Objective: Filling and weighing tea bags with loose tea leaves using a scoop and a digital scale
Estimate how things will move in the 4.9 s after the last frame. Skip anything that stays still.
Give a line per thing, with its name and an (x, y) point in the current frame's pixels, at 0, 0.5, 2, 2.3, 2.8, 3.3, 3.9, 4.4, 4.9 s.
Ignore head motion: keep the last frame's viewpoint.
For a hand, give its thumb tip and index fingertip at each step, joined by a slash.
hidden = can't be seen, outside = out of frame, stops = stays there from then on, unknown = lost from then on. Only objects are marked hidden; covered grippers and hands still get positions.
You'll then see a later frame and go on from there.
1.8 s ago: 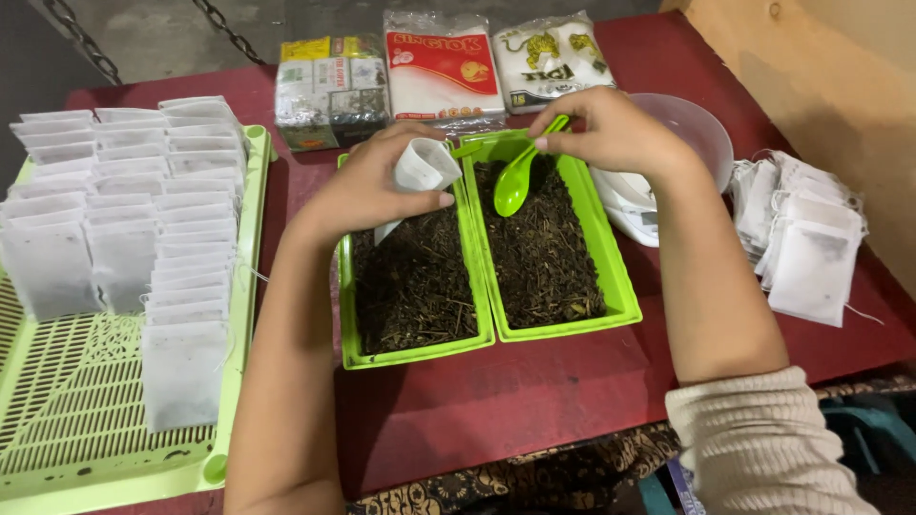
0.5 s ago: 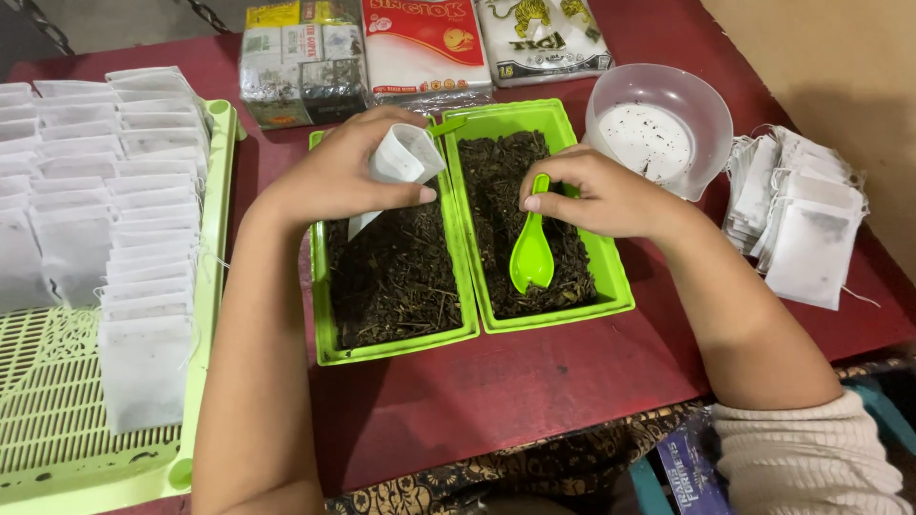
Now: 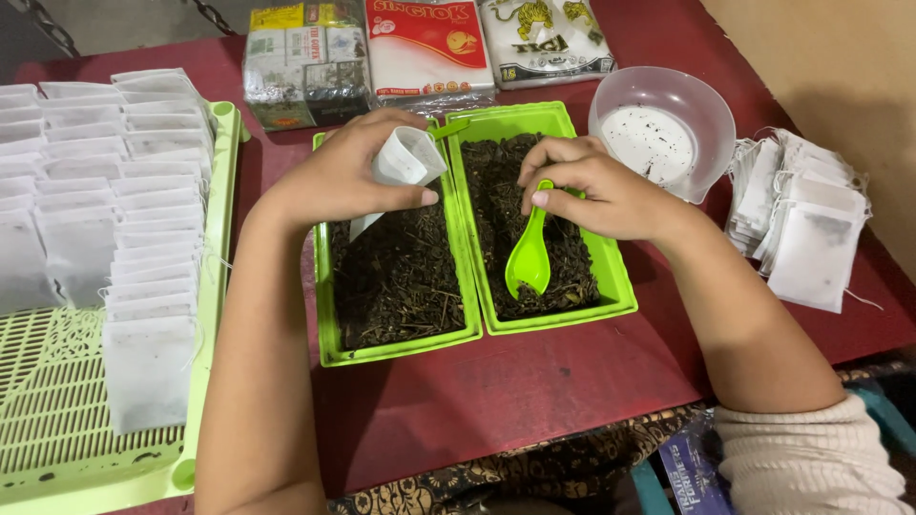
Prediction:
green plastic scoop: (531, 246) (530, 246) (519, 247) (517, 251) (516, 249) (519, 245) (553, 142) (484, 147) (531, 128)
white drawstring tea bag: (398, 175) (398, 175) (404, 180) (404, 181) (405, 182) (415, 187) (427, 194) (433, 208) (424, 205)
left hand: (425, 203)/(430, 140) (426, 204)/(432, 141) (432, 210)/(434, 150) (432, 210)/(434, 151) (433, 210)/(435, 151) (445, 221)/(450, 156) (455, 227)/(462, 156) (454, 233)/(477, 155) (450, 226)/(460, 178)
right hand: (531, 197)/(527, 209) (523, 190)/(509, 182) (511, 191)/(507, 186) (507, 198)/(505, 191) (516, 197)/(505, 199) (520, 180)/(510, 183) (614, 64)/(612, 74) (527, 208)/(534, 187) (591, 114)/(602, 114)

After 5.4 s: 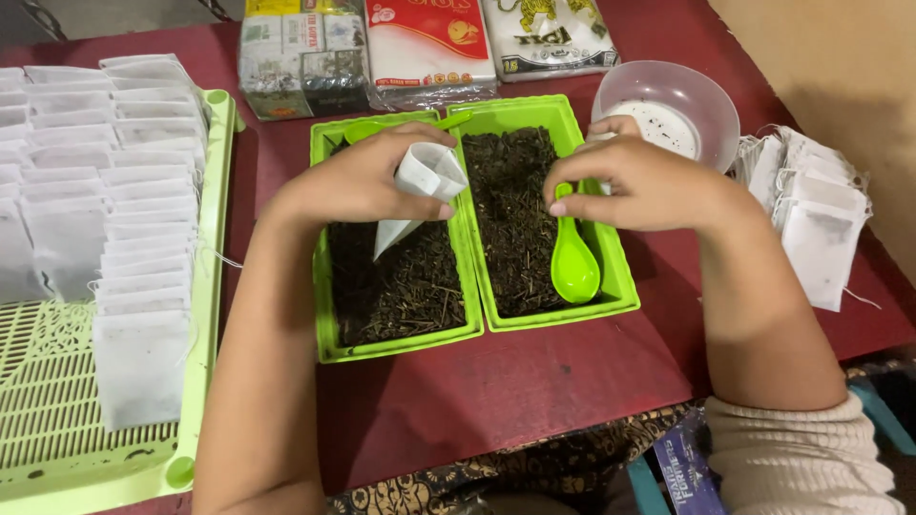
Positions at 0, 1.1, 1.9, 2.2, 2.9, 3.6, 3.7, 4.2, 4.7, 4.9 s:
green plastic scoop: (570, 248) (571, 223) (574, 227) (570, 234) (541, 203) (538, 145) (533, 134) (487, 149) (541, 119) (547, 202)
left hand: (445, 215)/(457, 151) (443, 219)/(453, 154) (436, 221)/(448, 165) (439, 221)/(451, 166) (442, 225)/(454, 165) (452, 226)/(454, 188) (451, 227)/(455, 184) (450, 226)/(457, 170) (443, 227)/(446, 178) (442, 215)/(445, 181)
right hand: (553, 213)/(551, 212) (546, 190)/(557, 193) (566, 189)/(554, 175) (561, 185)/(547, 179) (554, 145)/(548, 137) (602, 82)/(586, 87) (605, 78)/(590, 79) (536, 191)/(527, 161) (653, 97)/(637, 88) (577, 123)/(561, 130)

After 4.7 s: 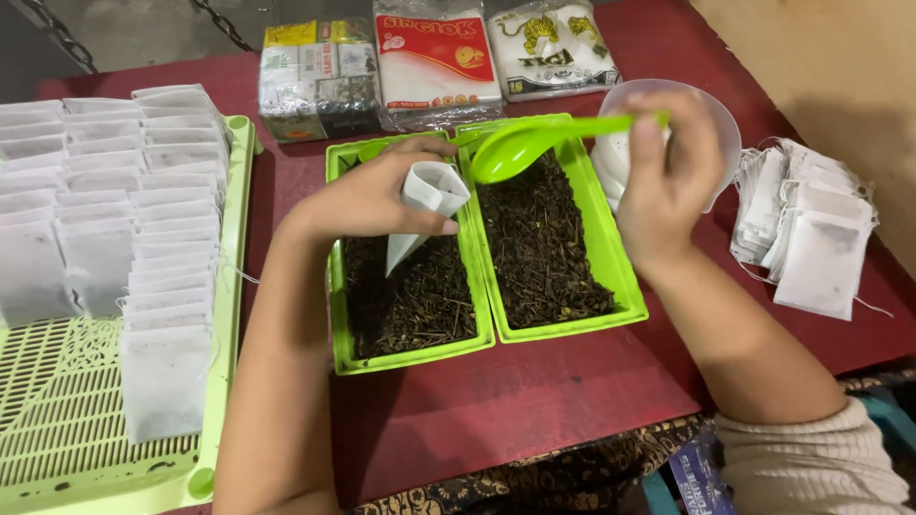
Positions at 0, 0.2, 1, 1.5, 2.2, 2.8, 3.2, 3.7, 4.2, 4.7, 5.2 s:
green plastic scoop: (542, 137) (551, 215) (585, 258) (578, 257) (566, 241) (540, 248) (545, 255) (539, 257) (535, 261) (535, 214) (536, 153)
right hand: (648, 115)/(632, 107) (577, 140)/(563, 147) (556, 239)/(551, 237) (549, 236)/(542, 242) (567, 167)/(555, 177) (532, 197)/(521, 195) (535, 199)/(518, 200) (529, 200)/(516, 199) (522, 205)/(511, 210) (556, 141)/(547, 144) (597, 84)/(588, 82)

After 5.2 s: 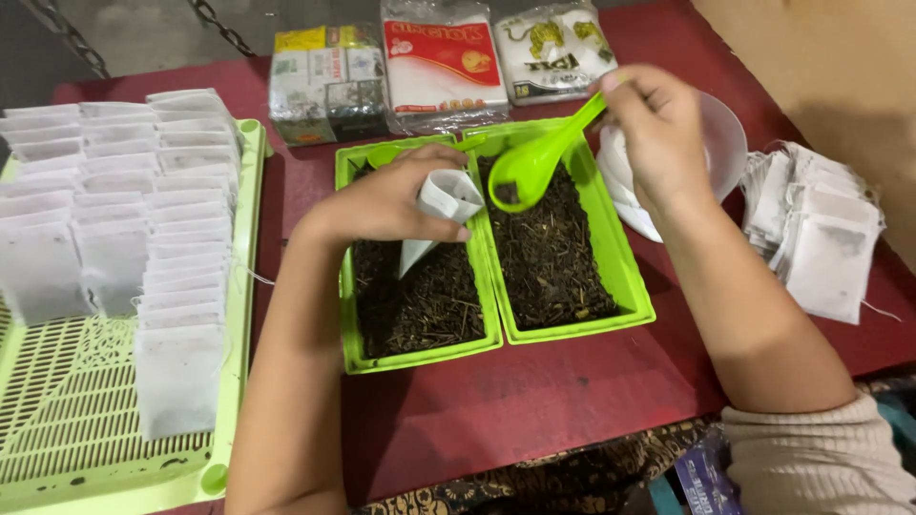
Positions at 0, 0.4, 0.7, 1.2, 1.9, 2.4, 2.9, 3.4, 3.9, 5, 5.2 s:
green plastic scoop: (545, 152) (490, 140) (539, 156) (581, 239) (535, 145) (563, 124) stops
white drawstring tea bag: (441, 213) (443, 217) (435, 209) (433, 211) (430, 211) (457, 209) (488, 156) (502, 157) (505, 152) (494, 174) (491, 177)
left hand: (464, 240)/(471, 200) (464, 238)/(471, 193) (455, 231)/(468, 161) (451, 238)/(462, 180) (447, 242)/(467, 184) (483, 208)/(512, 157) (488, 205)/(482, 185) (458, 141)/(438, 133) (400, 123)/(371, 126) (484, 210)/(483, 184) (484, 208)/(486, 187)
right hand: (605, 84)/(596, 82) (564, 147)/(552, 131) (644, 203)/(629, 203) (618, 203)/(619, 195) (576, 100)/(579, 90) (486, 254)/(463, 212) (501, 194)/(500, 170) (511, 193)/(503, 182) (513, 188)/(507, 177) (505, 207)/(502, 187) (501, 212)/(496, 189)

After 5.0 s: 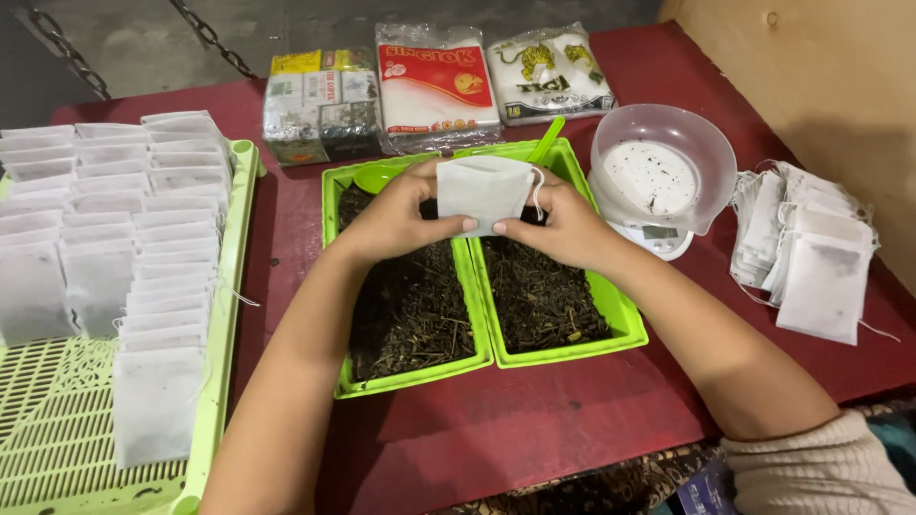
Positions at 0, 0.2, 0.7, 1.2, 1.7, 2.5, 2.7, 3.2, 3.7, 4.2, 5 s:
white drawstring tea bag: (484, 196) (481, 199) (480, 187) (482, 189) (481, 194) (491, 188) (491, 190) (499, 182) (538, 135) (537, 132) (525, 131)
left hand: (474, 232)/(473, 206) (474, 230)/(476, 209) (476, 245)/(473, 215) (471, 241)/(472, 219) (474, 237)/(473, 217) (472, 244)/(468, 219) (473, 244)/(470, 221) (464, 236)/(467, 196) (413, 141)/(380, 151) (413, 139)/(383, 150) (422, 148)/(385, 158)
right hand: (495, 229)/(492, 209) (491, 234)/(486, 211) (494, 238)/(488, 213) (496, 237)/(490, 210) (496, 237)/(489, 211) (498, 242)/(494, 217) (500, 242)/(496, 221) (507, 226)/(511, 204) (523, 190)/(520, 169) (522, 183)/(521, 158) (523, 189)/(524, 175)

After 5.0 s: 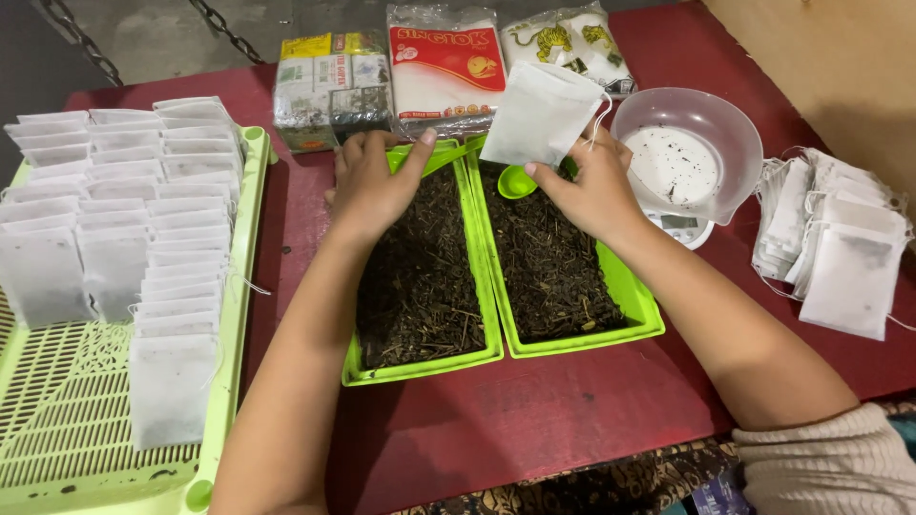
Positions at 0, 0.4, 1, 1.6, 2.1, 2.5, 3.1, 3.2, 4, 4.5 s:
white drawstring tea bag: (540, 116) (525, 130) (482, 166) (479, 174) (488, 171) (488, 172) (486, 179) (485, 180) (487, 187) (635, 84)
left hand: (434, 133)/(396, 144) (463, 157)/(432, 125) (482, 215)/(477, 187) (478, 213)/(470, 195) (481, 223)/(475, 192) (481, 218)/(478, 192) (480, 218)/(475, 194) (480, 219)/(475, 193) (481, 221)/(479, 199) (490, 226)/(493, 220)
right hand: (537, 176)/(538, 161) (526, 184)/(519, 168) (504, 218)/(501, 196) (499, 221)/(500, 199) (502, 223)/(497, 192) (503, 216)/(497, 190) (503, 223)/(496, 202) (503, 219)/(496, 197) (503, 227)/(495, 206) (640, 135)/(638, 125)

